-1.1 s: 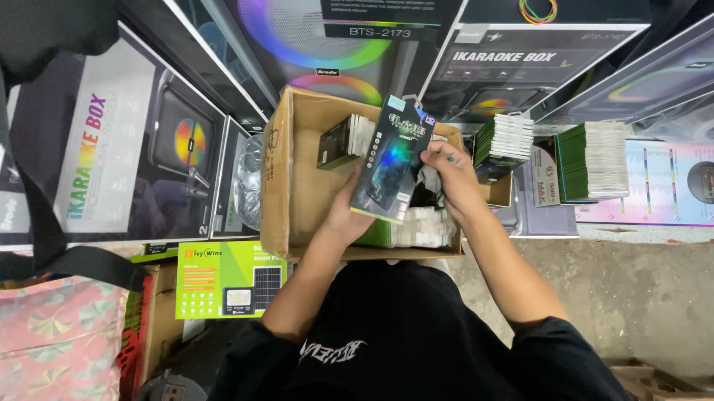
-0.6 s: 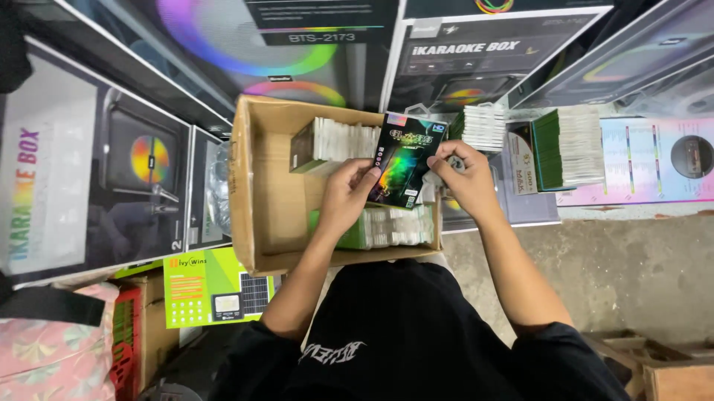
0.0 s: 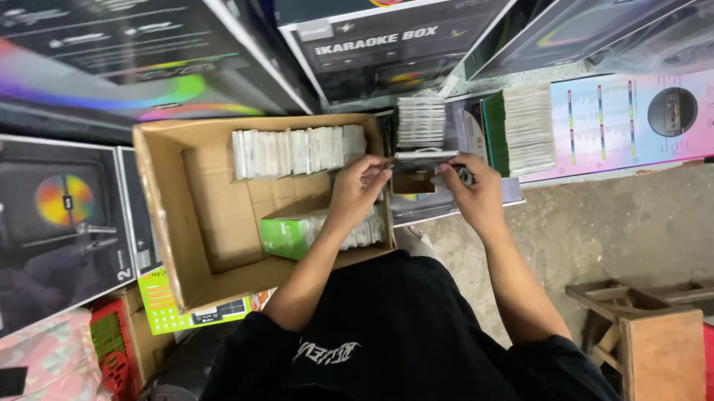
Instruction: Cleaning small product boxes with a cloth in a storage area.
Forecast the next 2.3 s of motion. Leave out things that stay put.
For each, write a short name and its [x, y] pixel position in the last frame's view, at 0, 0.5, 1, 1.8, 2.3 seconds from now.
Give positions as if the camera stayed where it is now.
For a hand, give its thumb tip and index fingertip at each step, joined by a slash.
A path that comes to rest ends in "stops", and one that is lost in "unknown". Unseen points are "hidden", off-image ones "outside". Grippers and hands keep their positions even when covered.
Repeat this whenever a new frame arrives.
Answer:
grey cleaning cloth: [463, 175] [471, 177] [456, 187] [453, 195] [451, 197]
left hand: [388, 172]/[386, 163] [402, 173]/[401, 164] [404, 178]/[396, 166] [414, 190]/[397, 165] [396, 188]/[378, 164]
right hand: [444, 168]/[449, 163] [455, 172]/[457, 162] [445, 182]/[451, 168] [440, 189]/[448, 168] [441, 190]/[446, 179]

